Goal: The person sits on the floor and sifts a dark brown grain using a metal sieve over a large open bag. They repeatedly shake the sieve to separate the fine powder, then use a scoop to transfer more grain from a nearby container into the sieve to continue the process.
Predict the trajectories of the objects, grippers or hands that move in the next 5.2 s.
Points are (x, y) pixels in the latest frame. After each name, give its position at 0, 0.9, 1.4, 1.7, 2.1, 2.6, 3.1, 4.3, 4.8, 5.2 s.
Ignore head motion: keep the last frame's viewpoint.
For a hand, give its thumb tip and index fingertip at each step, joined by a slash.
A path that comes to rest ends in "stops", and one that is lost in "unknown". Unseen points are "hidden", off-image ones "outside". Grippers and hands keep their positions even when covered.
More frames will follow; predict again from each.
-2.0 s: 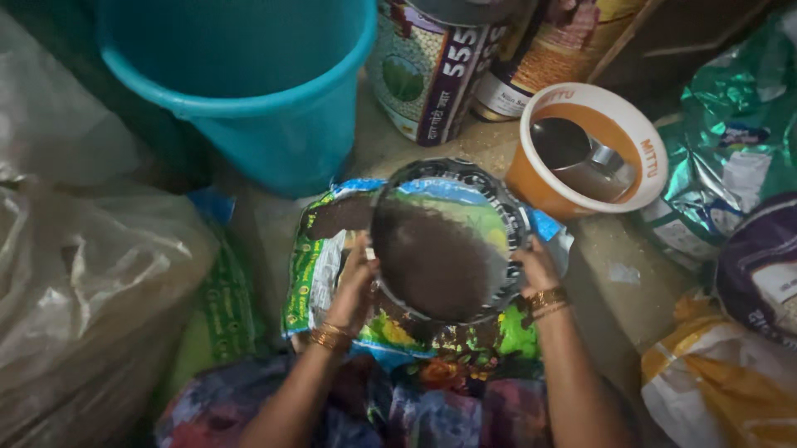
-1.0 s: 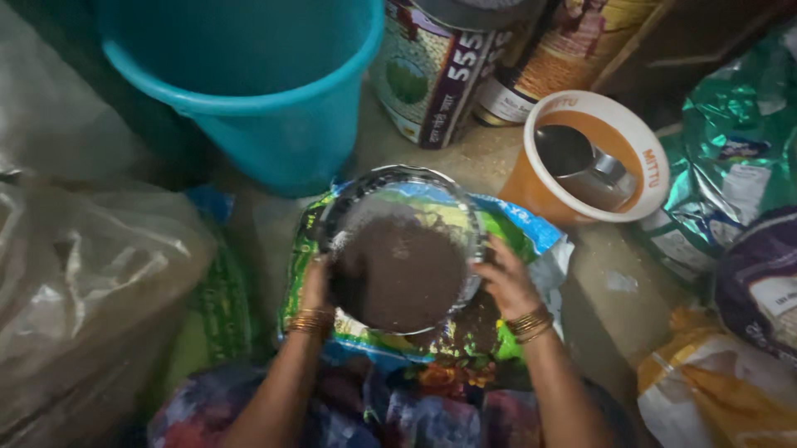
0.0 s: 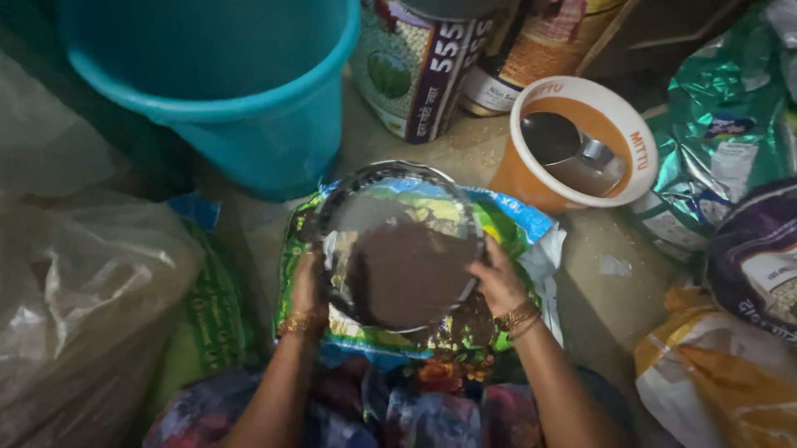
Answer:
round metal sieve: (400, 246) (435, 244) (402, 247) (427, 245) (439, 247) (403, 244) (385, 245) (395, 247) (387, 246) (433, 241)
left hand: (317, 251)/(328, 246) (353, 262)/(351, 244) (332, 254)/(332, 240) (341, 260)/(343, 245) (359, 267)/(355, 247) (328, 253)/(330, 244) (313, 248)/(320, 241) (326, 254)/(328, 247) (324, 250)/(327, 249) (350, 262)/(352, 245)
right hand: (475, 267)/(484, 236) (497, 257)/(499, 236) (479, 264)/(480, 236) (488, 259)/(493, 234) (496, 257)/(501, 241) (478, 259)/(482, 232) (464, 270)/(468, 239) (477, 266)/(483, 236) (473, 262)/(475, 234) (496, 253)/(498, 230)

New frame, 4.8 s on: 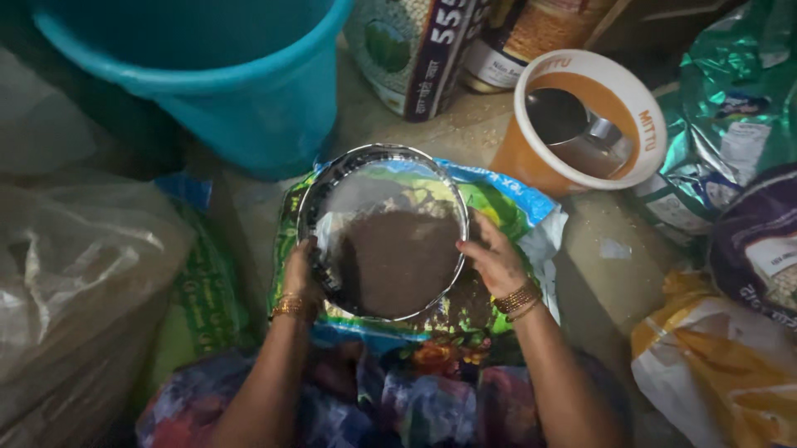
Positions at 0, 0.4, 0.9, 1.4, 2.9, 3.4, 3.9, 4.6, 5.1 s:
round metal sieve: (384, 231) (431, 227) (441, 232) (437, 235) (399, 246) (414, 264) (413, 268) (423, 259) (426, 261)
left hand: (319, 236)/(323, 235) (345, 248)/(348, 230) (355, 255)/(352, 235) (351, 251)/(349, 236) (328, 244)/(334, 239) (354, 264)/(349, 252) (361, 270)/(355, 259) (363, 277)/(359, 269) (368, 278)/(361, 272)
right hand: (472, 248)/(474, 219) (495, 239)/(497, 215) (499, 239)/(497, 222) (498, 244)/(499, 226) (472, 258)/(479, 231) (474, 257)/(469, 242) (465, 258)/(460, 249) (454, 247)/(447, 231) (434, 254)/(423, 238)

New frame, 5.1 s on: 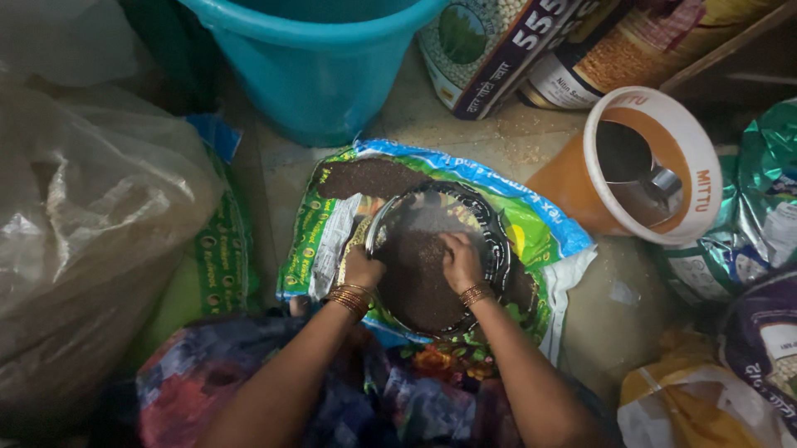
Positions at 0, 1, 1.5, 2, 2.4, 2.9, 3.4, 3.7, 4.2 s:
right hand: (449, 253)/(441, 234) (432, 231)/(437, 213) (442, 247)/(438, 239) (424, 269)/(424, 259) (447, 221)/(458, 202) (418, 246)/(420, 235) (449, 218)/(451, 195) (450, 262)/(447, 255) (447, 238)/(454, 220)

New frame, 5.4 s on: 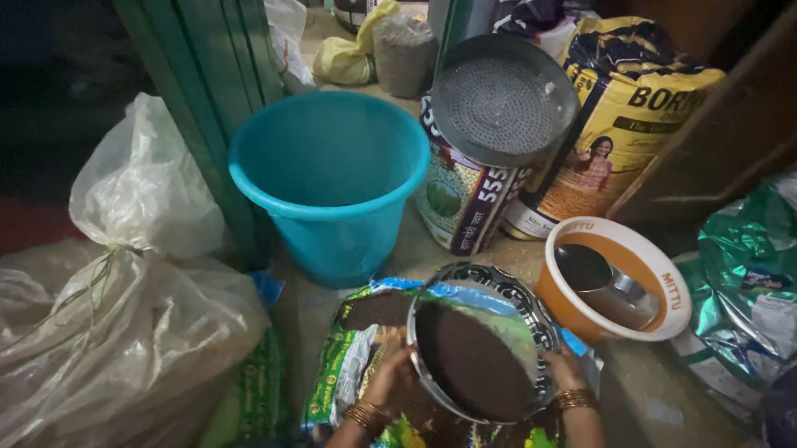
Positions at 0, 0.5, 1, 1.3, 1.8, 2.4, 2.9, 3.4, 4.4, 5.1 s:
round metal sieve: (482, 342) (484, 340) (478, 340) (427, 333) (438, 325) (432, 324) (452, 326) (467, 323) (463, 326) (471, 325)
left hand: (404, 346)/(409, 330) (403, 343)/(401, 325) (399, 346)/(402, 336) (362, 328)/(367, 326) (369, 324)/(372, 315) (367, 323)/(369, 307) (377, 327)/(384, 320) (395, 346)/(395, 324) (392, 334)/(394, 314) (401, 334)/(397, 314)
right hand: (532, 350)/(544, 330) (532, 351)/(537, 334) (524, 353)/(532, 332) (503, 360)/(512, 335) (507, 355)/(516, 329) (505, 357)/(518, 333) (514, 352)/(525, 329) (522, 347)/(527, 331) stops

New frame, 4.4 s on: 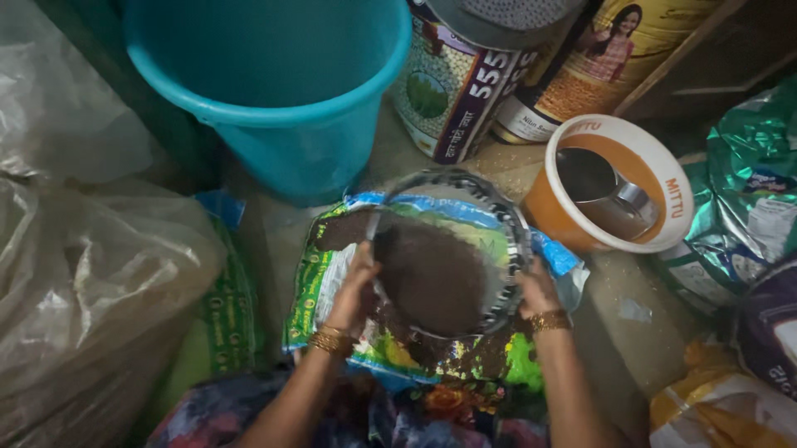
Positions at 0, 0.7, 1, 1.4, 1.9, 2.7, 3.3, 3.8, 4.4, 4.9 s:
round metal sieve: (448, 254) (457, 253) (408, 249) (423, 252) (448, 250) (402, 252) (409, 255) (403, 255) (403, 252) (424, 250)
left hand: (370, 271)/(370, 247) (379, 271)/(374, 247) (338, 253)/(341, 248) (346, 262)/(350, 250) (369, 270)/(373, 250) (330, 256)/(337, 250) (342, 262)/(344, 255) (332, 255)/(336, 258) (331, 254)/(339, 249) (345, 253)/(354, 242)
right hand: (510, 274)/(515, 251) (509, 269)/(517, 247) (485, 276)/(490, 249) (491, 273)/(498, 246) (507, 267)/(512, 245) (485, 277)/(493, 246) (489, 276)/(495, 245) (484, 276)/(491, 245) (487, 278)/(493, 249) (495, 275)/(502, 250)

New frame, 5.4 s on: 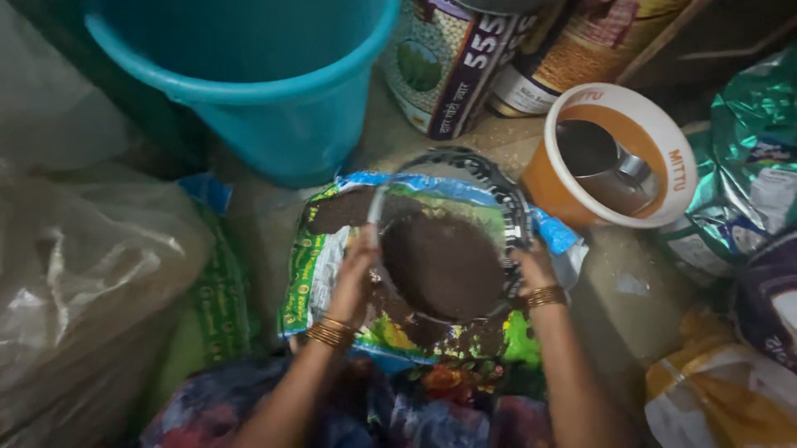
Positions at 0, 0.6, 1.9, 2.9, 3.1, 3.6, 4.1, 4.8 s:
round metal sieve: (450, 235) (450, 235) (419, 233) (450, 238) (413, 236) (443, 237) (459, 240) (442, 238)
left hand: (368, 251)/(368, 229) (365, 249)/(371, 232) (338, 238)/(342, 224) (371, 255)/(367, 233) (334, 235)/(342, 230) (359, 249)/(366, 234) (379, 259)/(375, 233) (360, 249)/(364, 234)
right hand: (505, 254)/(510, 230) (505, 253)/(510, 232) (490, 263)/(497, 233) (504, 250)/(504, 236) (485, 263)/(492, 237) (504, 256)/(508, 233) (512, 262)/(513, 238) (502, 259)/(506, 236)

